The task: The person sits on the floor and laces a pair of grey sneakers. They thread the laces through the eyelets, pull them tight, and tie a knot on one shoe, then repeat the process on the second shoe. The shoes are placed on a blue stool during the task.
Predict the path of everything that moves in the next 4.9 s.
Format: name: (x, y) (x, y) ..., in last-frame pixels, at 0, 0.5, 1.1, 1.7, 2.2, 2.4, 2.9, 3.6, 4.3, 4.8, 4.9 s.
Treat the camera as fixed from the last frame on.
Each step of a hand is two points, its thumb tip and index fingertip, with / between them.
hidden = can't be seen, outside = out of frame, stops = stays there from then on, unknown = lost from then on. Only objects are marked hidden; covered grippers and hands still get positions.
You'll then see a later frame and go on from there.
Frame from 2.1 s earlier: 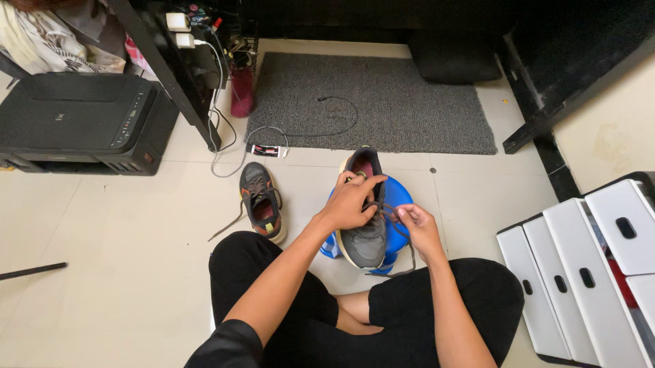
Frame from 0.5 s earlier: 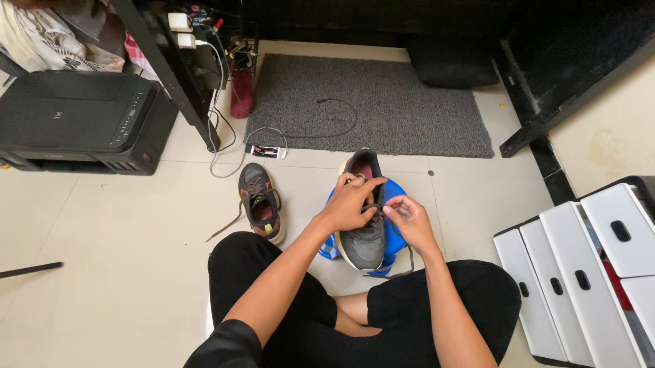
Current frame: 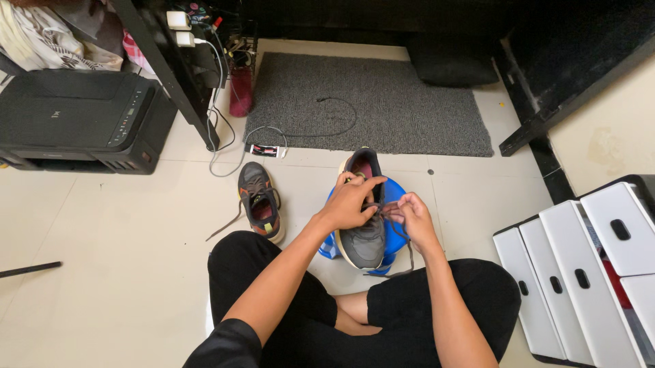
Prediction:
dark grey shoelace: (389, 214) (388, 214) (382, 212) (382, 212) (383, 211) (385, 211) (397, 206) (418, 205) (402, 237) (378, 213) (373, 215)
left hand: (374, 211)/(386, 182) (373, 211)/(386, 182) (372, 211)/(371, 207) (370, 206)/(371, 206) (374, 206)/(373, 204) (374, 206)/(372, 204) (373, 206)/(371, 205) (373, 207)/(372, 206) (372, 208)/(371, 203) (367, 212)/(366, 204) (366, 212)/(364, 205)
right hand: (399, 202)/(396, 203) (392, 206)/(393, 208) (383, 210)/(384, 203) (386, 206)/(385, 205) (385, 202)/(381, 208) (388, 205)/(387, 205) (456, 201)/(452, 200) (633, 216)/(614, 203) (465, 217)/(463, 208) (387, 207)/(394, 204) (377, 219)/(384, 214)

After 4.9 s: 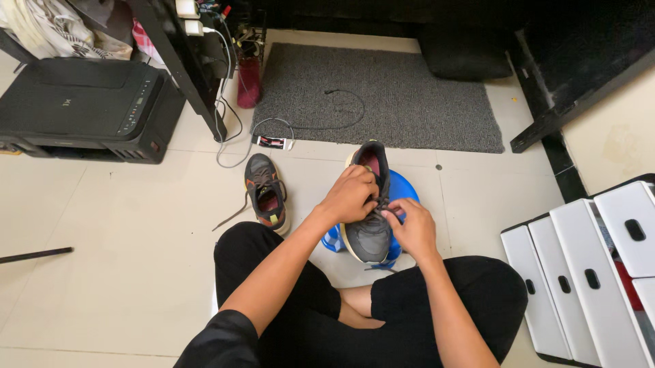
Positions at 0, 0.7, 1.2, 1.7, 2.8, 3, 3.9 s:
dark grey shoelace: (382, 210) (383, 205) (386, 212) (385, 211) (417, 214) (415, 236) (384, 204)
right hand: (386, 214)/(393, 209) (389, 200)/(393, 193) (386, 216)/(393, 209) (390, 214)/(393, 210) (636, 263)/(623, 256) (534, 215)/(543, 207) (389, 203)/(389, 193)

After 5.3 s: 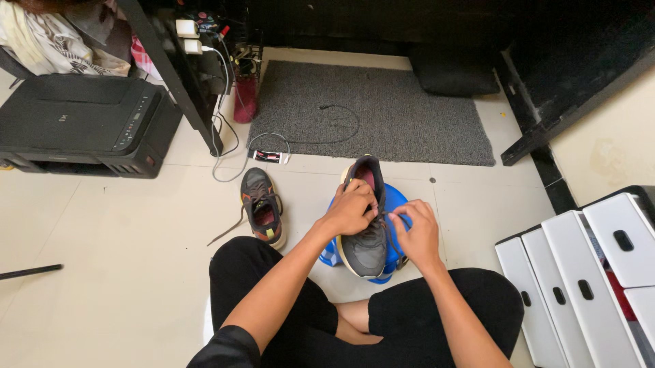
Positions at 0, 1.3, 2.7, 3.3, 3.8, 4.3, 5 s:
dark grey shoelace: (384, 221) (383, 223) (408, 229) (368, 223) (372, 222) (370, 225) (370, 228)
left hand: (374, 215)/(373, 210) (373, 217)/(373, 212) (352, 203)/(360, 189) (353, 217)/(367, 199) (365, 227)/(361, 211) (358, 222)/(355, 216) (361, 229)/(362, 220)
right hand: (393, 216)/(398, 214) (388, 225)/(389, 219) (613, 261)/(608, 251) (379, 203)/(374, 197) (382, 216)/(383, 205) (382, 214)/(376, 203) (374, 223)/(375, 219)

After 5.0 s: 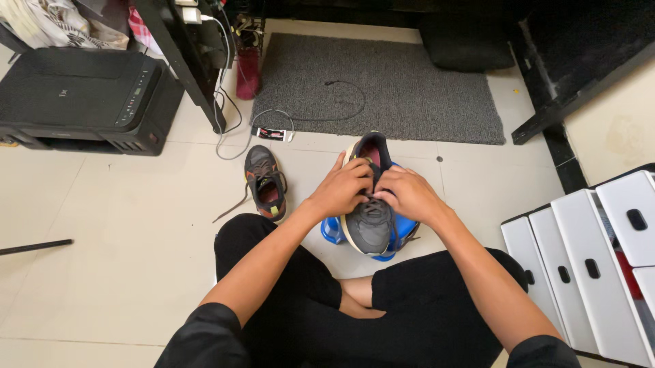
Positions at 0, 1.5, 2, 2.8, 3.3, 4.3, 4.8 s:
dark grey shoelace: (375, 202) (383, 196) (383, 197) (385, 198) stops
left hand: (365, 204)/(367, 194) (375, 193)/(375, 192) (378, 191)/(376, 190) (377, 192)/(378, 188) (379, 192)/(378, 190) (381, 193)/(380, 189) (381, 195)/(373, 192)
right hand: (379, 198)/(380, 193) (390, 188)/(400, 175) (389, 187)/(388, 198) (388, 193)/(389, 197) (389, 194)/(389, 195) (390, 193)/(392, 196) (396, 195)/(400, 198)

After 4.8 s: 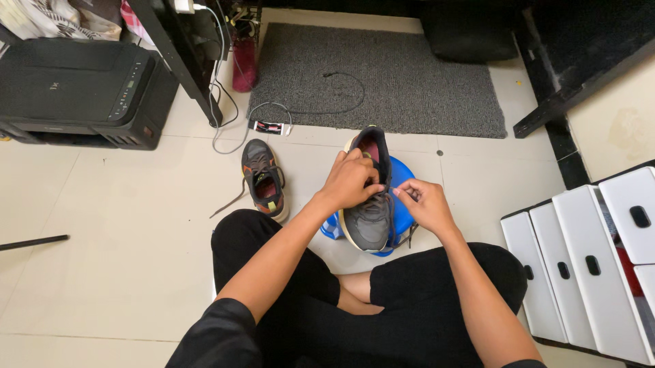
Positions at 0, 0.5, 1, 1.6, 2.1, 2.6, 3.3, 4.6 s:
dark grey shoelace: (388, 194) (376, 194) (377, 192) (377, 192) (384, 190) (395, 189) (411, 206) (366, 197)
left hand: (381, 192)/(372, 188) (371, 195)/(366, 187) (373, 197)/(364, 189) (370, 200)/(364, 189) (371, 201)/(365, 190) (364, 203)/(369, 185) (361, 203)/(366, 184) (357, 195)/(361, 178)
right hand: (396, 191)/(399, 195) (378, 192)/(383, 183) (383, 190)/(388, 183) (383, 190)/(388, 183) (398, 190)/(395, 184) (443, 186)/(445, 179) (503, 242)/(496, 237) (371, 187)/(369, 183)

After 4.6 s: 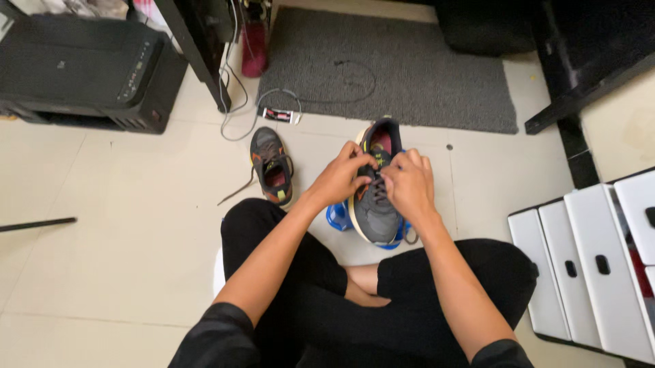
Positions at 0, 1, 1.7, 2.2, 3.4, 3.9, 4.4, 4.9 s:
dark grey shoelace: (379, 186) (382, 186) (380, 179) (368, 173) (375, 178) (376, 178) (354, 171) (377, 185)
left hand: (370, 184)/(374, 166) (371, 179)/(365, 170) (362, 173)/(356, 171) (329, 160)/(328, 163) (368, 164)/(360, 155) (362, 166)/(353, 151) (269, 157)/(259, 153) (371, 177)/(364, 173)
right hand: (384, 176)/(382, 172) (382, 172)/(379, 160) (386, 170)/(386, 158) (383, 169)/(384, 168) (394, 182)/(386, 172) (387, 184)/(388, 177) (396, 181)/(395, 177) (388, 182)/(388, 177)

